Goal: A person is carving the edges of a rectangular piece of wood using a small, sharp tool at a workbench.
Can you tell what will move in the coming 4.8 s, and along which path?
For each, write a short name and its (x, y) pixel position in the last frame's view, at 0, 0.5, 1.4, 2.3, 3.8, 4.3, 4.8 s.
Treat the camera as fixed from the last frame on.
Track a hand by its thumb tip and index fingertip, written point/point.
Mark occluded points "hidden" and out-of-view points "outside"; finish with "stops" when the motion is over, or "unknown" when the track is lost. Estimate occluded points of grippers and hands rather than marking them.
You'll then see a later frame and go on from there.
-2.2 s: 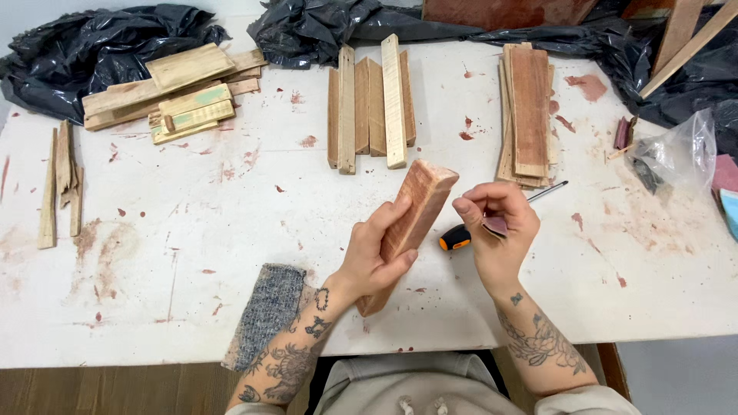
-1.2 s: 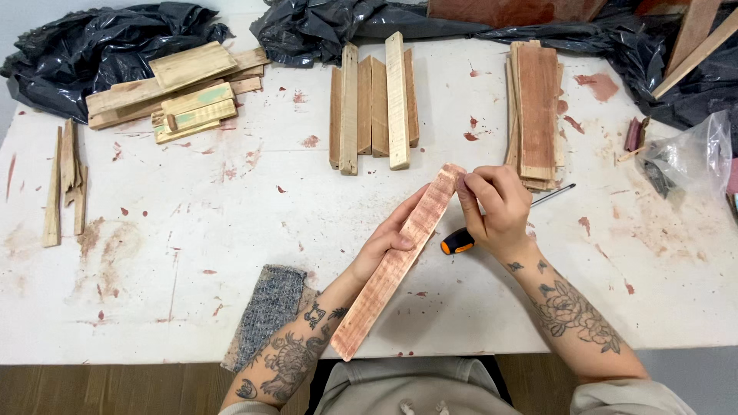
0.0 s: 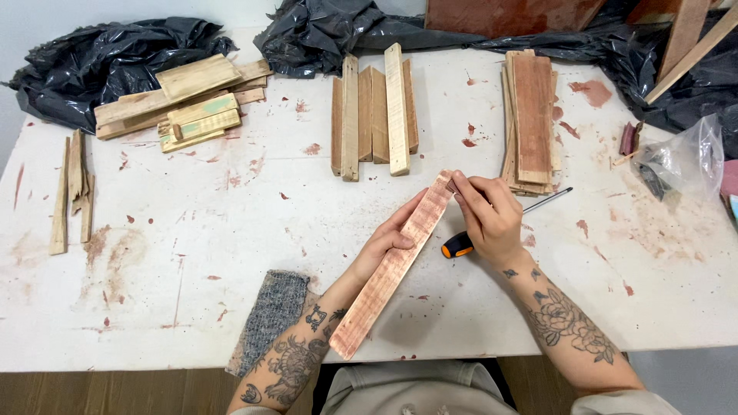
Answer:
reddish wooden slat: (394, 262) (390, 265) (383, 261) (380, 264) (377, 258) (380, 255) (385, 257)
small folded maroon sandpaper: (451, 186) (448, 189) (440, 205) (453, 199) (448, 200) (440, 205) (427, 219)
left hand: (407, 240)/(421, 188) (419, 253)/(425, 192) (412, 240)/(432, 204) (410, 242)/(436, 210) (405, 236)/(434, 208) (404, 234)/(432, 221) (404, 227)/(422, 229)
right hand: (459, 192)/(456, 173) (457, 199)/(451, 175) (440, 229)/(433, 207) (458, 215)/(453, 192) (453, 212)/(445, 194) (450, 221)/(441, 202) (439, 227)/(426, 214)

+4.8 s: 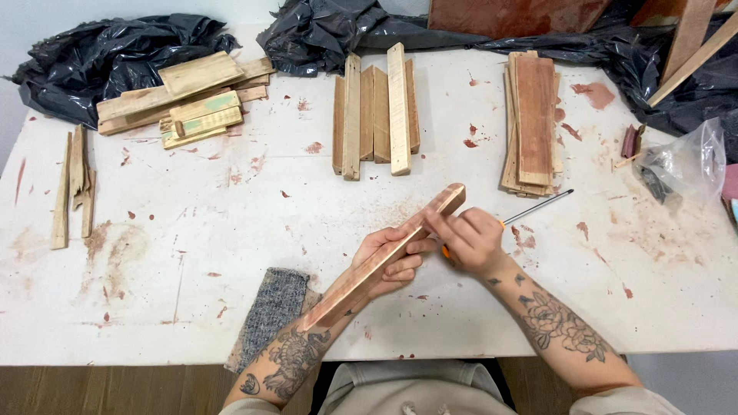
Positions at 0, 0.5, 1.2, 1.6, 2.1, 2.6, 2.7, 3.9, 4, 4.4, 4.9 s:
small folded maroon sandpaper: (428, 220) (458, 192) (444, 207) (426, 221) (454, 190) (438, 207) (424, 220) (459, 192) (442, 206) (422, 224) (449, 193)
right hand: (440, 228)/(427, 214) (469, 198)/(459, 182) (455, 224)/(444, 204) (433, 231)/(424, 215) (462, 195)/(453, 180) (448, 229)/(433, 202) (432, 228)/(423, 213) (468, 201)/(460, 179) (450, 219)/(441, 199) (431, 242)/(415, 218) (461, 202)/(449, 181)

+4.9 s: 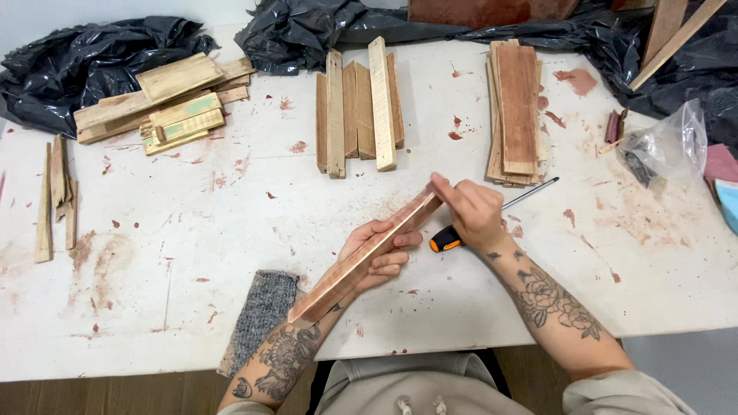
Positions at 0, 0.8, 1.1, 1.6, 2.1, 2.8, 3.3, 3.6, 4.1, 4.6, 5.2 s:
reddish wooden slat: (368, 255) (371, 253) (368, 254) (372, 258) (368, 254) (395, 256) (390, 255) (389, 256) stops
small folded maroon sandpaper: (434, 187) (422, 197) (433, 187) (392, 231) (430, 184) (406, 212) (399, 216) (401, 215) (418, 196) (424, 190) (428, 185)
left hand: (389, 219)/(406, 225) (393, 219)/(407, 226) (393, 218)/(406, 226) (385, 236)/(408, 189) (385, 220)/(410, 220) (400, 231)/(422, 214) (403, 255)/(421, 215) (400, 256)/(421, 215) (405, 264)/(427, 230) (405, 263)/(430, 229) (399, 259)/(425, 224)
right hand: (445, 195)/(433, 174) (433, 210)/(422, 190) (441, 200)/(430, 178) (402, 242)/(388, 227) (443, 202)/(431, 174) (414, 223)/(404, 199) (405, 237)/(398, 209) (405, 239)/(399, 215) (428, 207)/(414, 188) (431, 206)/(422, 184) (436, 198)/(428, 176)

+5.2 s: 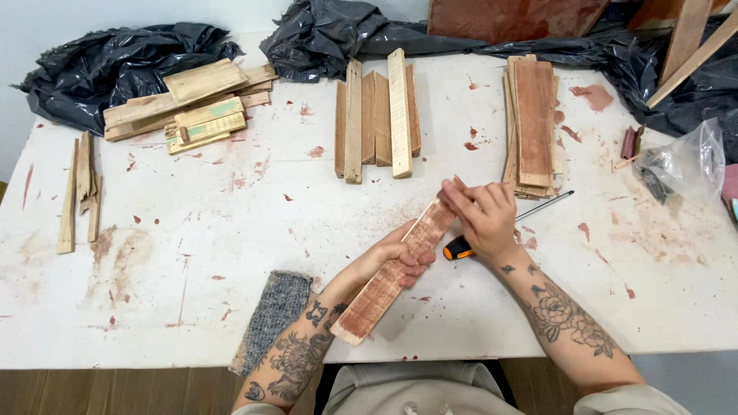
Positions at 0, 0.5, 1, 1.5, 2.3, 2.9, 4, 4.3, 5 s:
small folded maroon sandpaper: (445, 193) (434, 207) (441, 193) (435, 201) (422, 217) (448, 188) (437, 196) (445, 190) (430, 211)
left hand: (416, 263)/(442, 230) (416, 262)/(440, 229) (418, 263)/(440, 233) (419, 265)/(442, 232) (420, 265)/(439, 228) (424, 269)/(444, 238) (415, 258)/(440, 223) (415, 258)/(441, 223) (419, 240)/(437, 217)
right hand: (453, 206)/(446, 184) (441, 221)/(430, 200) (449, 203)/(442, 181) (441, 213)/(432, 191) (431, 230)/(422, 211) (457, 200)/(451, 177) (445, 212)/(433, 189) (449, 204)/(440, 182) (440, 224)/(433, 203)

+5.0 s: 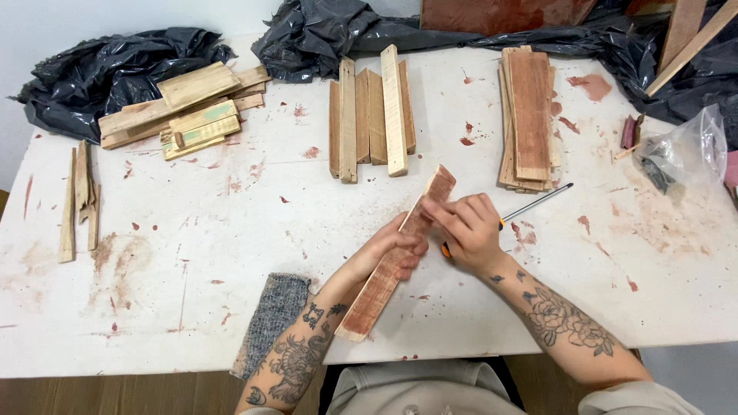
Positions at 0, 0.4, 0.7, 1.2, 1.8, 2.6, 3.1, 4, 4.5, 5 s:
reddish wooden slat: (395, 254) (394, 255) (372, 229) (391, 257) (378, 274) (381, 279) (392, 254) (379, 268) (366, 266) (361, 276)
small folded maroon sandpaper: (424, 211) (448, 179) (435, 209) hidden hidden hidden (455, 202) (443, 195) (455, 199) (455, 194)
left hand: (415, 240)/(432, 216) (420, 247)/(423, 196) (378, 242)/(386, 203) (411, 235)/(414, 193) (409, 232)/(429, 218) (407, 232)/(421, 214) (377, 205)/(385, 188) (381, 208)/(407, 197) (371, 201)/(408, 222) (357, 197)/(378, 241)
right hand: (435, 223)/(428, 202) (458, 208)/(449, 179) (441, 221)/(431, 198) (442, 216)/(432, 191) (435, 232)/(423, 207) (438, 235)/(427, 213) (459, 207)/(456, 181) (443, 196)/(439, 197) (439, 203)/(450, 200) (446, 195)/(452, 178)

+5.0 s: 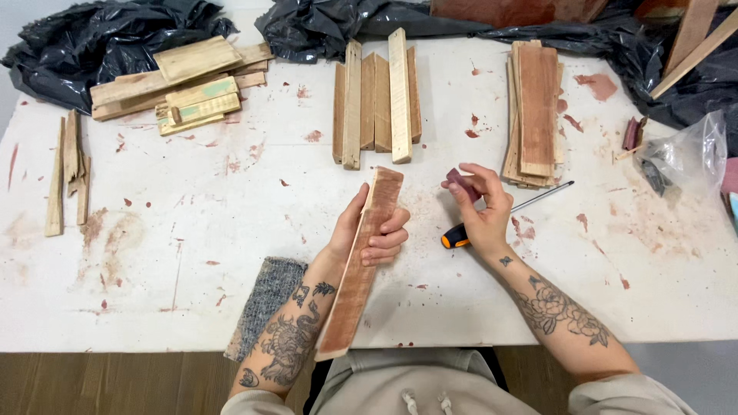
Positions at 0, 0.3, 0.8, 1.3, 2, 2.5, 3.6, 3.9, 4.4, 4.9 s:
reddish wooden slat: (362, 262) (360, 264) (379, 264) (380, 272) (373, 304) (362, 297) (392, 266) (374, 249) (383, 256) (379, 259)
small folded maroon sandpaper: (461, 183) (462, 184) (464, 194) (506, 245) (521, 267) (505, 267) (451, 207) (454, 201) (431, 186) (420, 194)
left hand: (362, 182)/(381, 228) (370, 186)/(398, 222) (415, 232)/(409, 232) (399, 231)/(407, 227) (407, 251)/(447, 243) (402, 234)/(431, 267) (402, 212)/(418, 189) (398, 188)/(427, 182) (405, 231)/(425, 196) (399, 242)/(419, 214)
right hand: (451, 184)/(459, 167) (458, 183)/(454, 170) (460, 194)/(471, 183) (494, 246)/(513, 236) (513, 270)/(533, 270) (501, 279)/(507, 263) (467, 216)/(437, 185) (469, 200)/(438, 176) (426, 205)/(422, 183) (411, 217)/(406, 192)

